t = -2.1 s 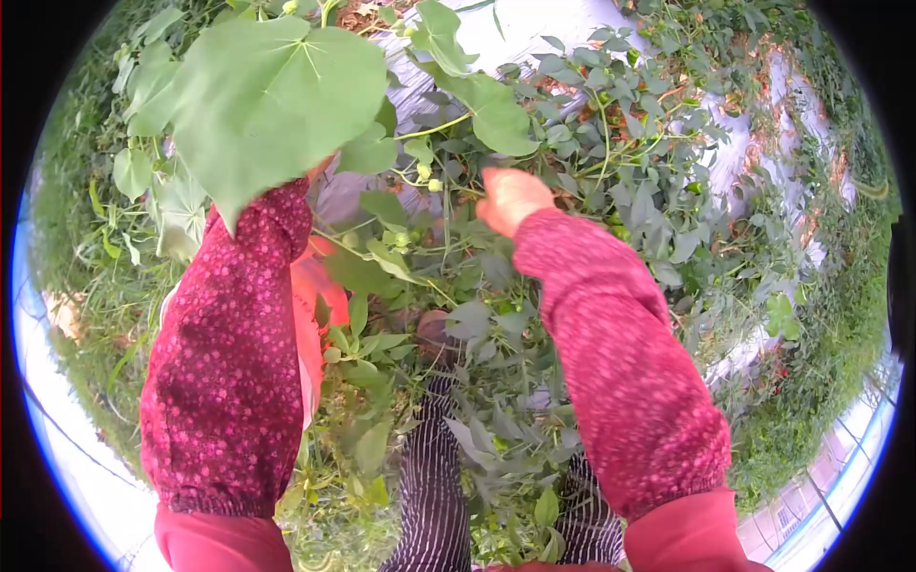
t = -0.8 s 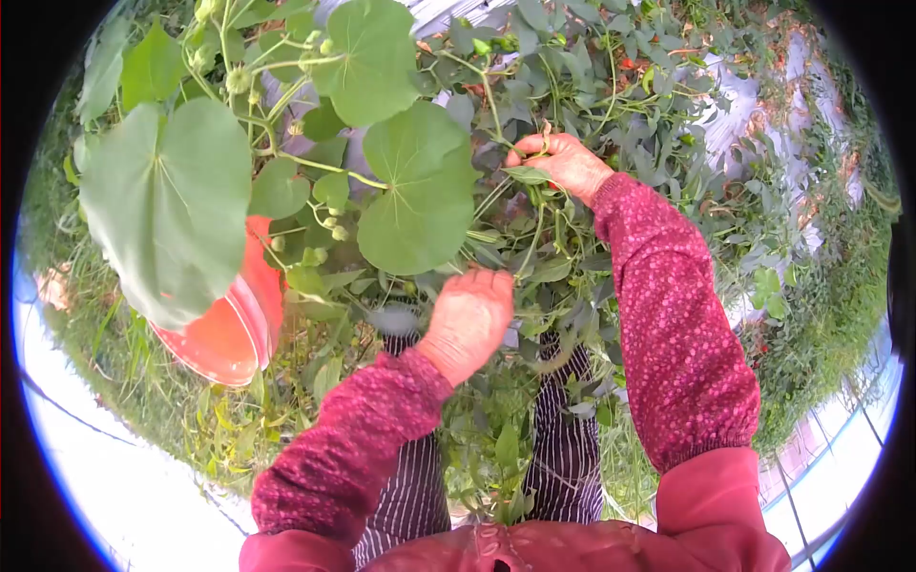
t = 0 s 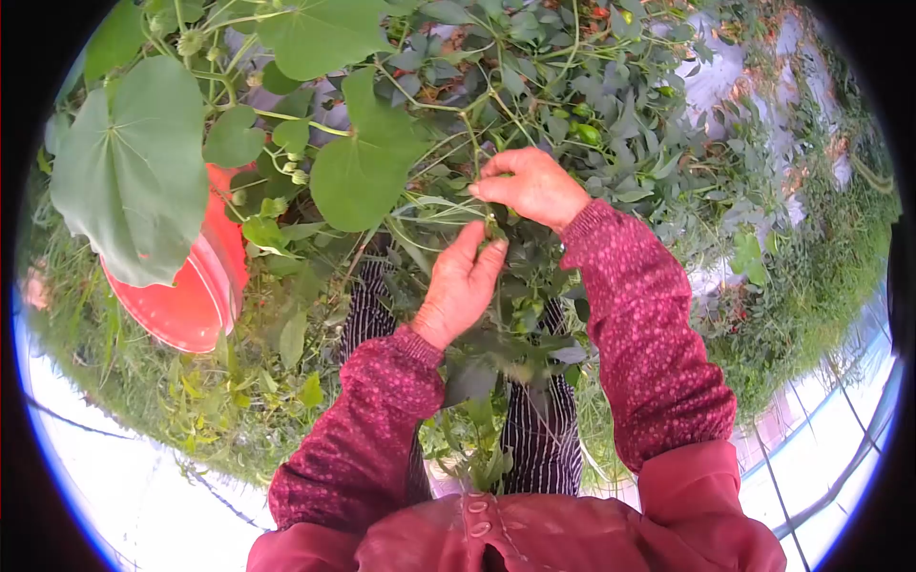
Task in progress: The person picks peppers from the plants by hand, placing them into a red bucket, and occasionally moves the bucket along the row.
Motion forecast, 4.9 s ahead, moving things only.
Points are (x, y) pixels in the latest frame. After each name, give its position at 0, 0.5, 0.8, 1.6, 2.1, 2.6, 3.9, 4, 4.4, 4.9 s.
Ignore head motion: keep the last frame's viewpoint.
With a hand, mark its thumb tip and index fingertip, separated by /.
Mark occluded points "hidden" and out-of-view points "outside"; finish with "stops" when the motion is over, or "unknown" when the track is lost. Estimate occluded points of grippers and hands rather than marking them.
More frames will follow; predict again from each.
left hand: (501, 243)/(501, 235) (483, 255)/(469, 257) (447, 273)/(429, 271) (473, 305)/(464, 286) (491, 274)/(477, 271) (476, 329)/(469, 306) (245, 287)/(246, 278) (285, 281)/(287, 266) (349, 189)/(345, 163) (312, 119)/(320, 99)
right hand: (477, 191)/(490, 187) (473, 193)/(482, 181) (460, 197)/(473, 186) (438, 193)/(457, 181) (436, 191)/(457, 178) (441, 194)/(457, 180) (390, 61)/(404, 40) (372, 77)/(393, 39) (434, 54)/(423, 44) (468, 151)/(459, 135)

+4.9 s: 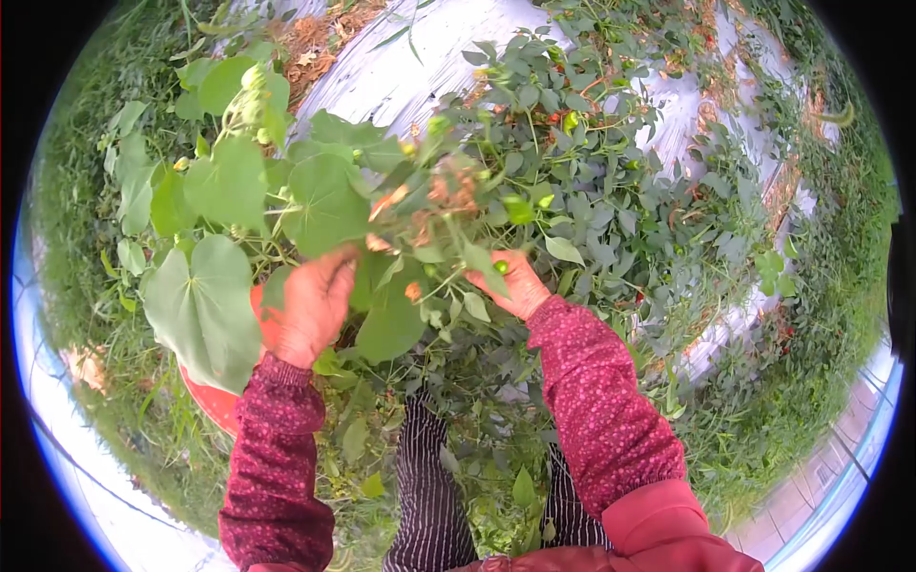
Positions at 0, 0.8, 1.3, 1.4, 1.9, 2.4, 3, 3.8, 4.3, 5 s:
left hand: (350, 273)/(354, 257) (513, 333)/(493, 310) (444, 354)/(452, 342) (457, 362)/(462, 347) (453, 397)/(457, 386) (426, 306)/(437, 292) (472, 359)/(460, 344) (483, 380)/(470, 374) (384, 286)/(388, 270) (469, 368)/(453, 351)
right hand: (471, 276)/(461, 265) (457, 302)/(453, 280) (476, 307)/(465, 286) (474, 303)/(467, 285) (481, 318)/(466, 304) (478, 323)/(462, 311) (470, 352)/(448, 331) (458, 351)/(448, 337) (466, 341)/(459, 331) (446, 320)/(449, 318)

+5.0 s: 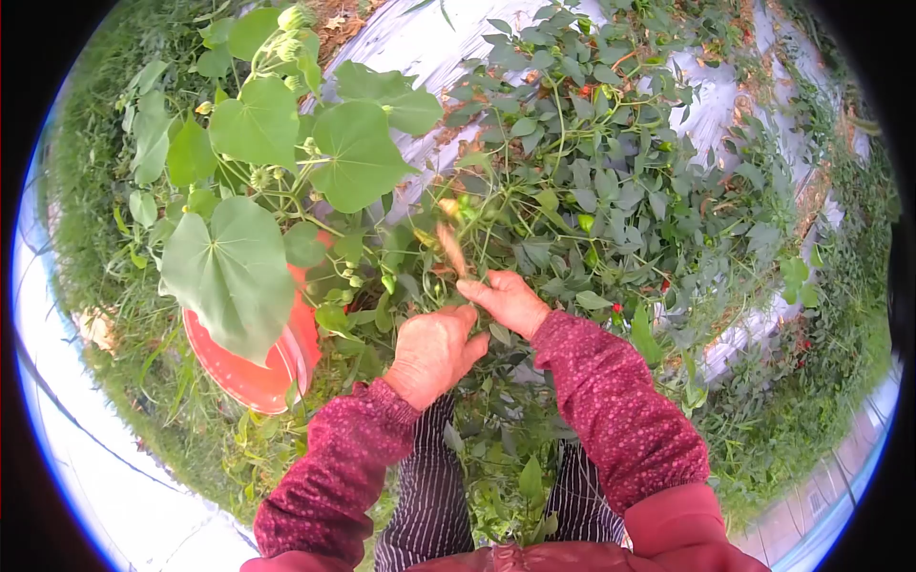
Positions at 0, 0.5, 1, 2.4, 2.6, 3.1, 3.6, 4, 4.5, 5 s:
handful of green peppers: hidden hidden hidden (551, 298) (543, 330) hidden hidden hidden hidden (583, 285)
left hand: (480, 340)/(464, 320) (348, 373)/(349, 356) (511, 312)/(513, 297) (519, 295)/(555, 263) (503, 281)/(540, 254) (498, 267)/(496, 259) (492, 255)/(483, 253) (478, 250)/(471, 243) (532, 262)/(529, 253) (564, 290)/(566, 267)
right hand: (460, 286)/(464, 286) (490, 301)/(495, 301) (458, 301)/(467, 285) (537, 300)/(547, 293) (534, 332)/(538, 328) (558, 321)/(547, 324) (562, 307)/(551, 308) (558, 307)/(547, 307) (559, 302)/(548, 303) (595, 283)/(582, 271)

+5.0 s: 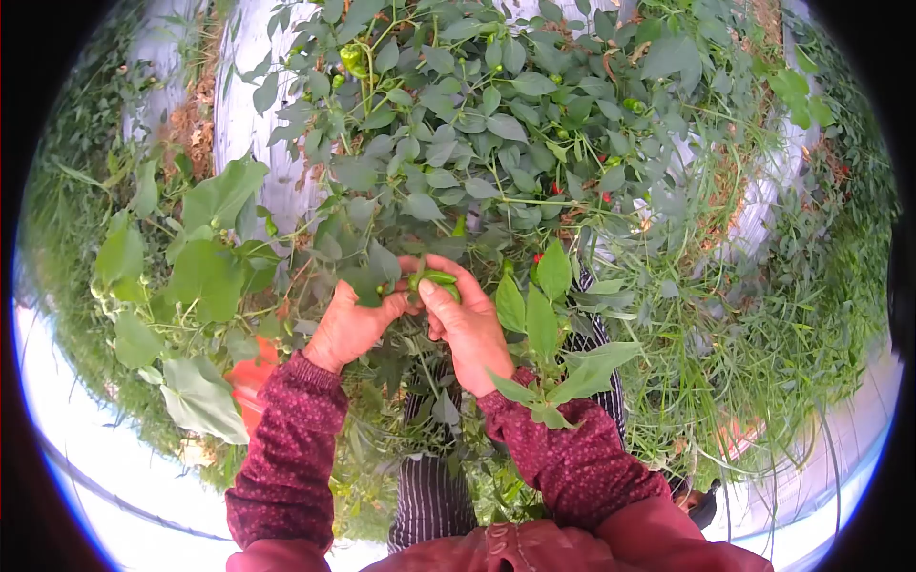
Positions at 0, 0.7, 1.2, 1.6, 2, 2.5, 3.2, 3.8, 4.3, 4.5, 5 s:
handful of green peppers: (434, 282) (425, 311) (444, 311) (472, 287) (445, 290) (445, 257) (438, 284) (424, 288) (449, 283) (473, 268) (446, 274)
left hand: (412, 299)/(413, 267) (405, 287)/(418, 252) (476, 244)/(464, 225) (444, 314)/(444, 287) (393, 309)/(392, 294) (469, 324)/(459, 248) (346, 71)/(331, 65) (341, 142)/(346, 139) (338, 17)/(342, 17) (379, 31)/(389, 27) (393, 194)/(423, 161)
right hand: (429, 281)/(427, 265) (417, 307)/(427, 291) (426, 315)/(434, 301) (454, 286)/(458, 272) (429, 291)/(424, 277) (468, 245)/(448, 233) (435, 247)/(424, 248) (417, 247)/(405, 247) (442, 238)/(430, 224) (462, 222)/(448, 203) (442, 212)/(454, 159)

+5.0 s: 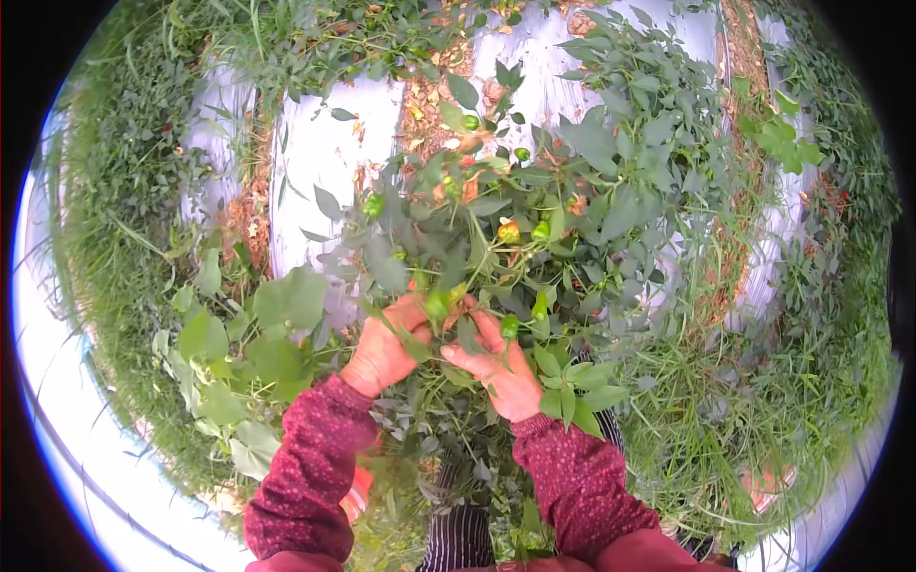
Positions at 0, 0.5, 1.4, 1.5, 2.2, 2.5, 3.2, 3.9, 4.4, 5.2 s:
left hand: (424, 330)/(443, 308) (378, 388)/(388, 358) (379, 436)/(375, 409) (374, 447)/(370, 426) (316, 514)/(325, 501) (374, 320)/(379, 304) (425, 285)/(425, 276) (430, 342)/(424, 331) (449, 327)/(449, 300) (452, 371)/(446, 354)
right hand: (454, 349)/(465, 302) (429, 355)/(428, 339) (426, 379)/(408, 364) (405, 406)/(397, 388) (399, 424)/(405, 415) (412, 434)/(400, 421) (418, 436)/(394, 411) (442, 369)/(444, 334) (451, 362)/(456, 331) (457, 339)/(458, 328)

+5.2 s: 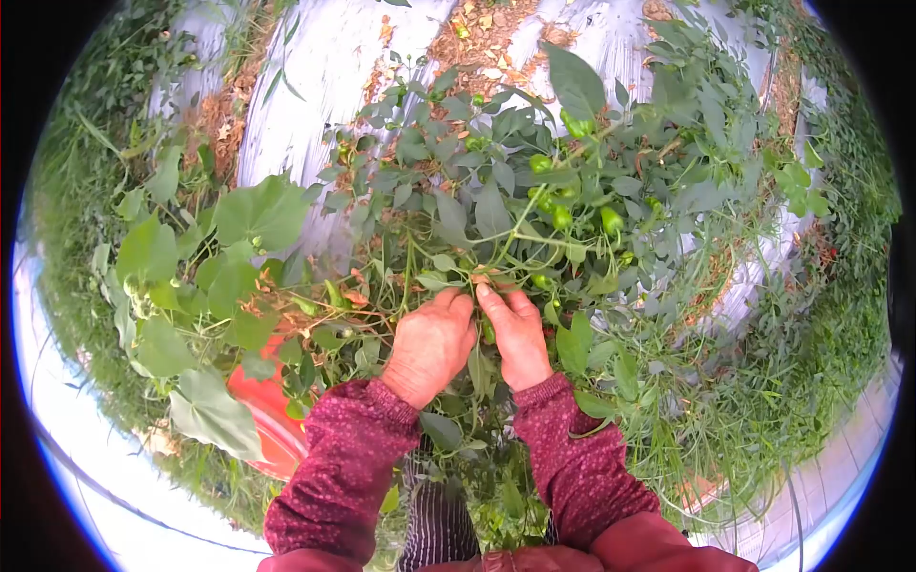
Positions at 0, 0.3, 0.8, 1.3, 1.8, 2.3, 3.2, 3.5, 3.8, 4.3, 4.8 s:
red plastic bucket: (269, 408) (269, 408) (269, 408) (269, 408) (269, 408) (269, 408) (242, 439) (216, 455) (60, 397) (286, 15) (223, 116)
left hand: (466, 327)/(463, 305) (451, 346)/(458, 331) (399, 291)/(410, 262) (418, 327)/(418, 304) (415, 336)/(415, 329) (391, 403)/(383, 380) (252, 436)/(257, 436) (165, 485)/(172, 473) unknown
right hand: (481, 290)/(479, 277) (484, 287)/(478, 280) (461, 313)/(459, 303) (452, 334)/(453, 323) (453, 336)/(469, 319) (445, 347)/(453, 313) (450, 336)/(458, 308) (435, 325)/(460, 313) (457, 333)/(442, 311) (453, 339)/(441, 325) (455, 338)/(432, 327)

